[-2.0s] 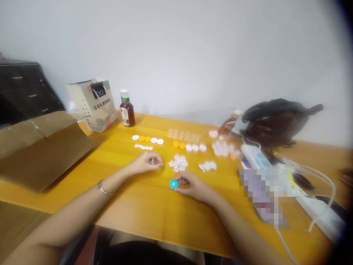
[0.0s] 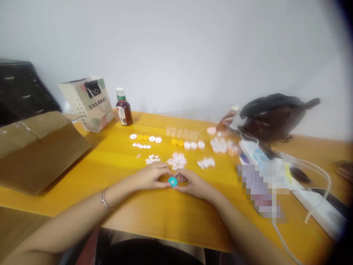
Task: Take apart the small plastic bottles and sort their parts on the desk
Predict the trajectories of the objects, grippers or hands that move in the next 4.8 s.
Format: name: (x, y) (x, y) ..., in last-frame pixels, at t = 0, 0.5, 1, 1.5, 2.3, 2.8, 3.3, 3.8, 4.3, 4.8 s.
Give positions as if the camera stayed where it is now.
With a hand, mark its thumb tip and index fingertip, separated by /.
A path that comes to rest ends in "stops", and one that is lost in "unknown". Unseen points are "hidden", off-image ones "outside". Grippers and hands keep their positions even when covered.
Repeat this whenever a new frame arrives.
teal plastic disc: (173, 182) (173, 182) (144, 135) (133, 136) stops
small white plastic disc: hidden hidden (173, 182) (173, 182) (173, 182) hidden hidden hidden (153, 147) (153, 147)
orange plastic disc: (231, 152) (231, 152) (231, 152) (231, 152) hidden hidden hidden (174, 183) (170, 185) (171, 182)
left hand: (170, 183)/(171, 178) (171, 187)/(174, 179) (144, 141)/(142, 134) (135, 137)/(132, 131) (148, 146)/(149, 136) (175, 188)/(180, 183) (171, 180)/(176, 183) (152, 145)/(155, 141) (154, 147)/(156, 144) (172, 189)/(167, 179)
right hand: (175, 187)/(174, 182) (176, 188)/(174, 176) (176, 189)/(176, 179) (176, 188)/(176, 182) (223, 147)/(223, 148) (232, 152)/(237, 146) (230, 149)/(234, 145) (177, 179)/(175, 171) (171, 185)/(171, 177) (169, 185)/(172, 172)

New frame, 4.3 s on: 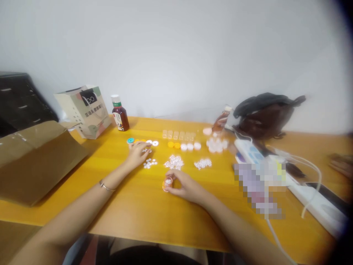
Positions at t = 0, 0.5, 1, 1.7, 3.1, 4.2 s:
left hand: (150, 151)/(153, 148) (170, 192)/(164, 182) (169, 192)/(163, 185) (168, 197)/(164, 186) (168, 196)/(167, 186) (168, 197)/(170, 185)
right hand: (168, 188)/(168, 180) (167, 187)/(169, 175) (165, 186)/(174, 188) (170, 195)/(169, 183) stops

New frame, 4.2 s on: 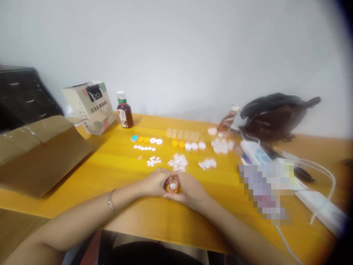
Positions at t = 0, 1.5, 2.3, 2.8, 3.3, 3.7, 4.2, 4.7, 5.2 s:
clear plastic cap: (173, 185) (198, 136) stops
small white plastic nozzle: (173, 186) (173, 186) (173, 186) (173, 185) (170, 186) (181, 172) (181, 168) (178, 169) (176, 172)
left hand: (172, 196)/(174, 184) (174, 199)/(168, 185) (174, 198)/(168, 184) (174, 196)/(167, 186) (171, 195)/(170, 187) (175, 200)/(169, 186) (175, 188)/(171, 178) (177, 172)/(179, 167) (174, 175)/(178, 169)
right hand: (170, 192)/(171, 181) (197, 138)/(202, 132) (172, 190)/(172, 188) (172, 189)/(170, 189) (171, 188)/(170, 188) (178, 175)/(178, 175) (183, 166)/(181, 172) (181, 169)/(178, 170) (179, 170)/(177, 170)

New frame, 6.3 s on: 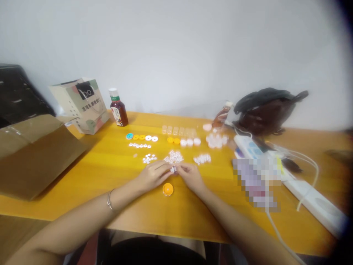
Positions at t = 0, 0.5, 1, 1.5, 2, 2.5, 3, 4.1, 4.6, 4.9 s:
small white plastic nozzle: (173, 170) (174, 171) (166, 160) (167, 160) (171, 166) (172, 170) (172, 173) (170, 169) (169, 166) (156, 152)
left hand: (170, 172)/(174, 168) (170, 175)/(175, 169) (165, 164)/(167, 157) (166, 165)/(169, 157) (171, 168)/(174, 161) (171, 168)/(172, 171) (173, 170)/(170, 175) (170, 166)/(167, 172) (166, 163)/(164, 167) (154, 150)/(154, 154)
right hand: (175, 166)/(172, 170) (174, 164)/(176, 170) (183, 154)/(181, 156) (177, 158)/(177, 158) (173, 169)/(172, 165) (171, 174)/(172, 170) (173, 171)/(173, 174) (175, 169)/(175, 173) (178, 168)/(177, 171) (180, 158)/(181, 158)

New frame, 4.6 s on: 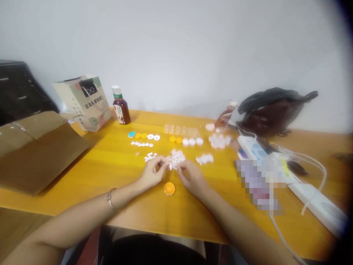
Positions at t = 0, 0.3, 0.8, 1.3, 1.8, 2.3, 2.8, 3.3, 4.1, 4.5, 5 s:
orange plastic disc: (169, 188) (169, 188) (169, 188) (169, 188) (169, 188) (169, 188) (169, 188) (169, 189) (187, 158) (193, 140) (192, 139)
small white plastic nozzle: (170, 166) (158, 151) (158, 151) (165, 156) hidden hidden hidden hidden hidden hidden hidden
left hand: (167, 162)/(166, 166) (156, 149)/(156, 152) (158, 150)/(158, 153) (161, 155)/(161, 159) (168, 164)/(167, 166) (168, 166)/(168, 168) (168, 173)/(168, 175) (166, 199)/(170, 186) (166, 195)/(170, 185) stops
right hand: (180, 168)/(178, 170) (182, 157)/(182, 158) (173, 153)/(173, 153) (170, 161)/(169, 156) (178, 158)/(180, 159) (215, 159)/(217, 162) (212, 162)/(217, 166) (175, 187)/(178, 178) (188, 162)/(188, 156) (193, 142)/(195, 137) (193, 140)/(195, 136)

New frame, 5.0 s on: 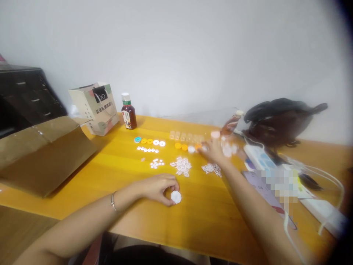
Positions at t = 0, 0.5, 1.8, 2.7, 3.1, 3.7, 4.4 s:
left hand: (172, 204)/(177, 194) (170, 204)/(176, 193) (178, 199)/(173, 196) (173, 198)/(172, 196) (176, 195)/(172, 195) (158, 159)/(155, 162) (165, 169)/(165, 170)
right hand: (199, 148)/(201, 144) (176, 202)/(180, 187) (174, 204)/(177, 196) stops

